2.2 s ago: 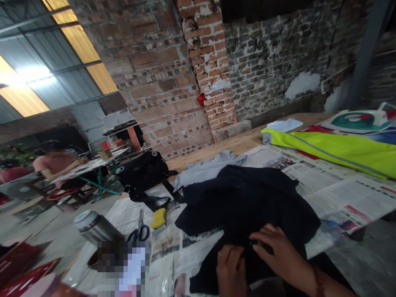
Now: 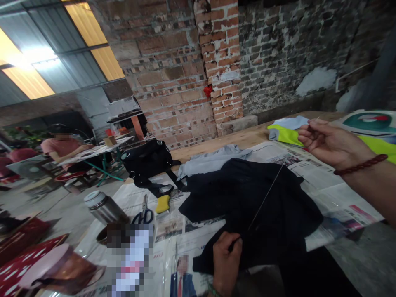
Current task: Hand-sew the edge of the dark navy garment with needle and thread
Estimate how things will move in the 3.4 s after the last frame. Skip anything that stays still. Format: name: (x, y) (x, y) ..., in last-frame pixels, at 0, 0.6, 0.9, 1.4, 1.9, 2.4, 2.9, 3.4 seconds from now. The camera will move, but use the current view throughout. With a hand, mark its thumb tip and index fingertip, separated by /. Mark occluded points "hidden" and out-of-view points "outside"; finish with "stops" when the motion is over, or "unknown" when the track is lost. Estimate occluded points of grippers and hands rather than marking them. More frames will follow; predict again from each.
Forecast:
sewing needle with thread: (306, 125) (240, 221) (245, 231) (246, 236) (246, 244) (242, 240) (249, 226) (258, 169)
right hand: (307, 124)/(311, 124) (247, 215)/(242, 221) (248, 224)/(246, 232) (249, 225)/(243, 234) (246, 226)/(233, 224) (245, 242)/(243, 247) (252, 217)/(248, 220) (260, 171)/(257, 164)

